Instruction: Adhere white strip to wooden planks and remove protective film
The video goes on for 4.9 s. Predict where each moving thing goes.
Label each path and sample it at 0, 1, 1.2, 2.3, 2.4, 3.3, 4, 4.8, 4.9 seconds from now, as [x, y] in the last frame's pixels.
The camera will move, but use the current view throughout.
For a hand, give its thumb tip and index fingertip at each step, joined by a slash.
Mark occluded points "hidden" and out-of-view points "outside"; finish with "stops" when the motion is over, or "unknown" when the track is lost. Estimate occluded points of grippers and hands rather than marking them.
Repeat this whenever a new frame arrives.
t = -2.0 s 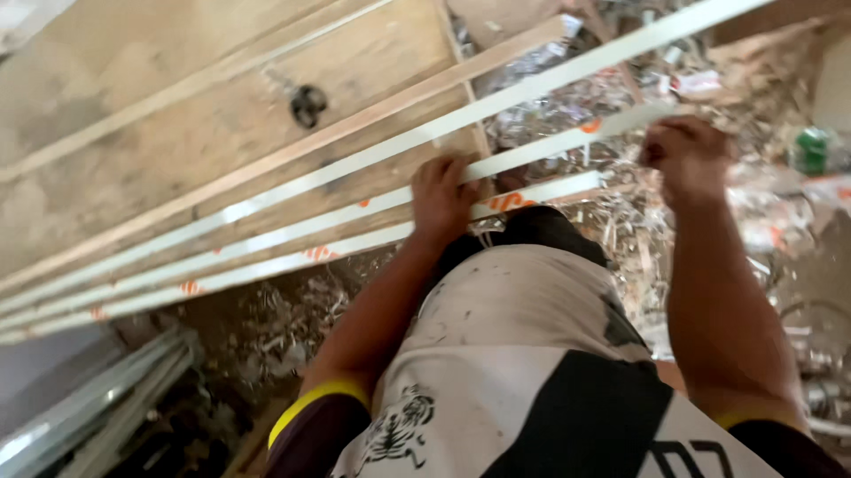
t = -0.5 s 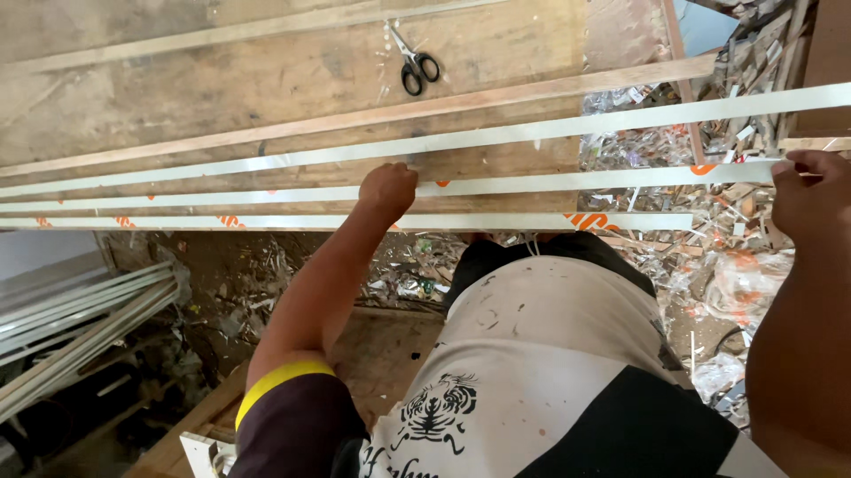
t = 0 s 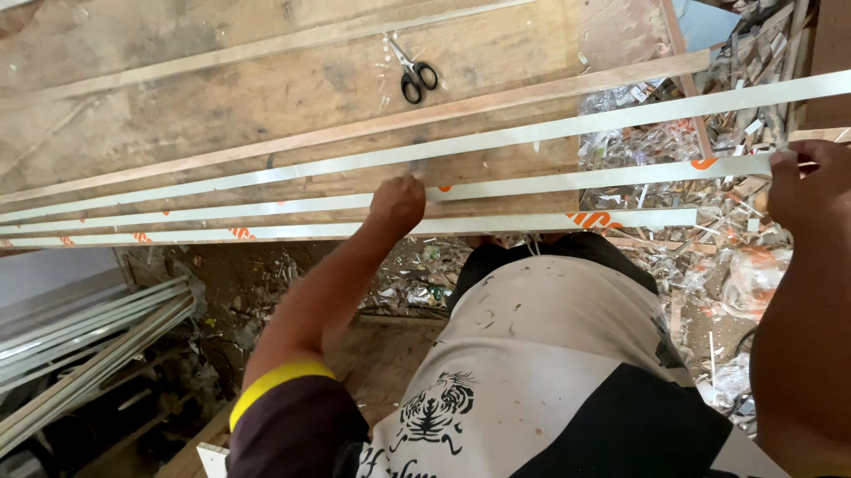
white-faced wooden strip with small orange marks: [392, 198] [359, 203] [346, 205] [332, 205] stops
left hand: [414, 195]/[414, 197] [381, 183]/[377, 187] [376, 183]/[372, 193] [384, 183]/[377, 187] stops
right hand: [782, 150]/[786, 150] [475, 200]/[478, 186] [421, 195]/[422, 191] [423, 203]/[425, 197] [424, 204]/[431, 197] [420, 195]/[429, 196] [410, 197]/[411, 190] [418, 195]/[421, 194] [418, 195]/[422, 195]

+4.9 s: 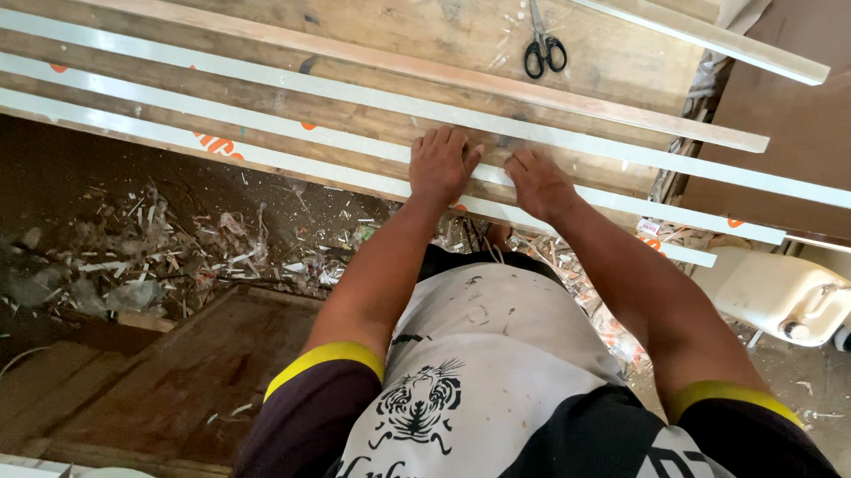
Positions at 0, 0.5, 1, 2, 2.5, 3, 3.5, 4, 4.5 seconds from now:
white-faced wooden strip with small orange marks: [388, 151] [394, 149] [445, 159] [570, 185] [570, 180] [570, 181] [559, 181] [544, 185] [560, 183]
left hand: [483, 149]/[462, 146] [486, 146]/[466, 145] [465, 136]/[457, 146] [713, 233]/[704, 207] [710, 228]/[714, 205] [705, 229]/[711, 205] [701, 227]/[712, 205] [710, 230]/[710, 208] [709, 228]/[704, 211]
right hand: [511, 172]/[510, 173] [523, 168]/[532, 170] [618, 230]/[611, 242] [790, 251]/[784, 249] [798, 257]/[792, 263] [808, 241]/[808, 225] [785, 241]/[774, 234] [820, 241]/[826, 244] [785, 254]/[774, 249]

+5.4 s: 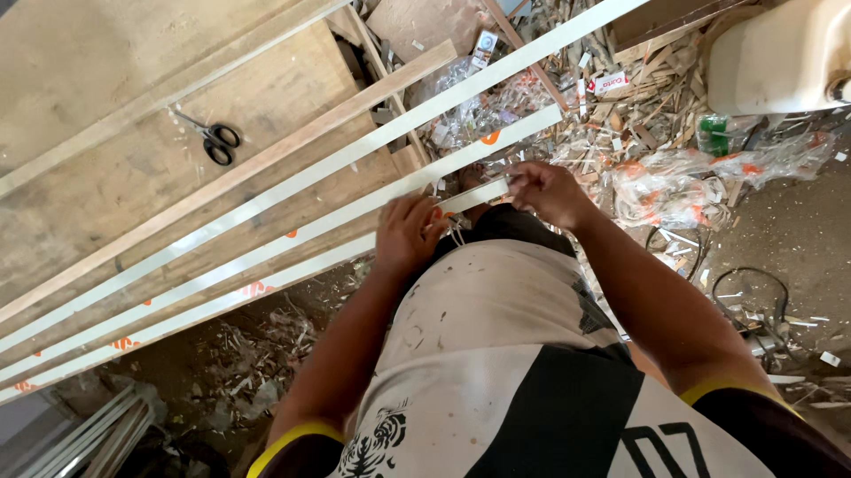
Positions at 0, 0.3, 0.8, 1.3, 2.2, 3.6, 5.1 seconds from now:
white-faced wooden strip with large orange lettering: [262, 285] [264, 280] [275, 273] [285, 267] [21, 331] stops
clear protective film: hidden hidden [501, 167] [508, 172] [465, 203] [342, 280] [196, 398]
left hand: [447, 217]/[434, 199] [436, 213]/[429, 199] [430, 212]/[418, 199] [389, 189]/[356, 175] [371, 268]/[379, 282] [279, 326]/[286, 323] [178, 427]/[186, 408]
right hand: [519, 194]/[512, 174] [504, 190]/[501, 163] [511, 184]/[507, 177] [510, 179]/[517, 180] [467, 206]/[466, 183] [425, 233]/[409, 223] [206, 381]/[199, 364]

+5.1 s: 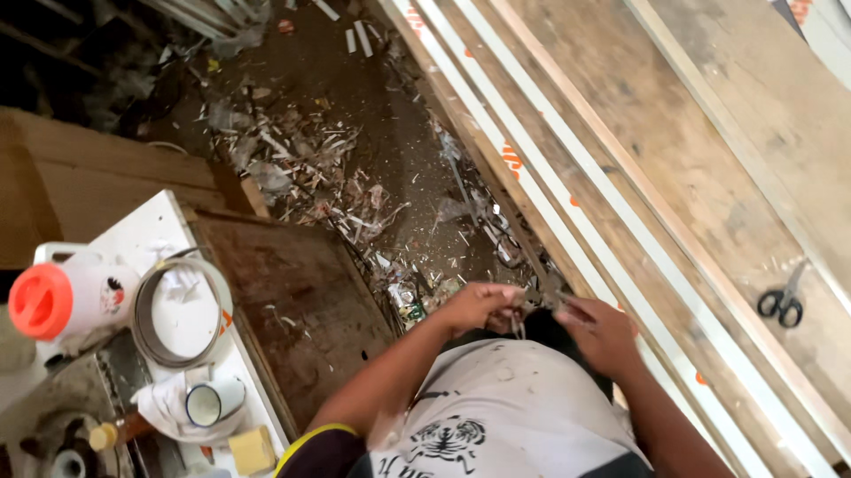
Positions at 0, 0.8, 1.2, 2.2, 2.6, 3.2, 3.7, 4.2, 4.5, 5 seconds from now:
white-faced wooden strip with small orange marks: [585, 228] [585, 228] [585, 228] [585, 228] [585, 228] outside outside outside outside outside
clear protective film: [535, 303] [416, 161] [395, 104] outside hidden hidden hidden hidden hidden hidden
left hand: [509, 293]/[517, 288] [426, 157]/[421, 129] [389, 82]/[387, 65] outside outside outside outside outside outside outside
right hand: [562, 318]/[568, 299] [431, 153]/[429, 149] [408, 101]/[410, 105] outside outside outside outside outside outside outside

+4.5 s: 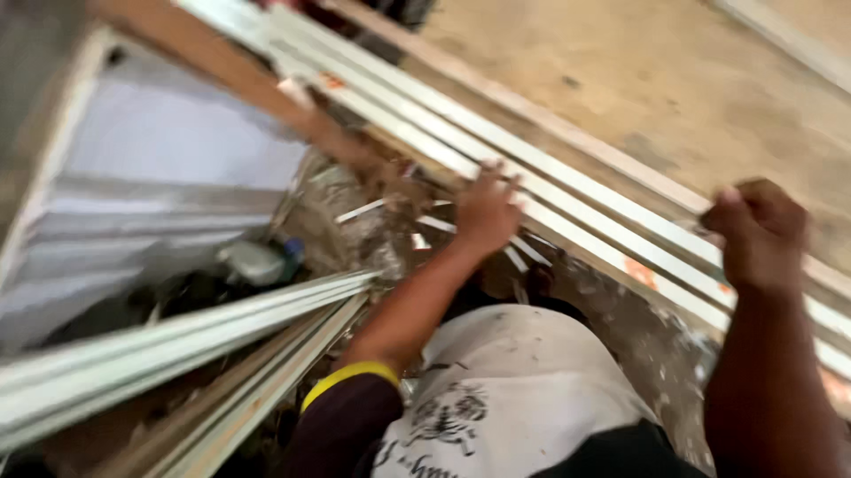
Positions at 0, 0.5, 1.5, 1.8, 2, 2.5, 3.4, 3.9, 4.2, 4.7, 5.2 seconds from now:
white-faced wooden strip with small orange marks: [545, 193] [580, 205] [571, 228] [581, 212] [583, 211] [583, 209] [564, 211] [560, 204] [571, 208] [549, 189] [519, 178]
white-faced wooden strip with large orange lettering: [539, 212] [539, 212] [539, 212] [539, 212] [539, 212] [539, 212] [539, 212] [539, 212] [539, 212] [500, 192] [486, 189]
left hand: [523, 201]/[520, 175] [533, 210]/[529, 181] [543, 208]/[541, 188] [540, 207]/[538, 186] [540, 206]/[539, 187] [541, 208]/[540, 187] [549, 212]/[547, 189] [561, 205]/[559, 212] [564, 208]/[564, 214] [389, 112]/[362, 109] [324, 78]/[304, 75]
right hand: [714, 189]/[712, 208] [570, 207]/[565, 189] [557, 203]/[560, 202] [573, 194]/[567, 192] [565, 197]/[566, 196] [573, 191]/[574, 193] [573, 205]/[570, 202] [569, 202]/[563, 200] [566, 206]/[572, 204] [577, 197]/[578, 198] [578, 201]/[586, 203]

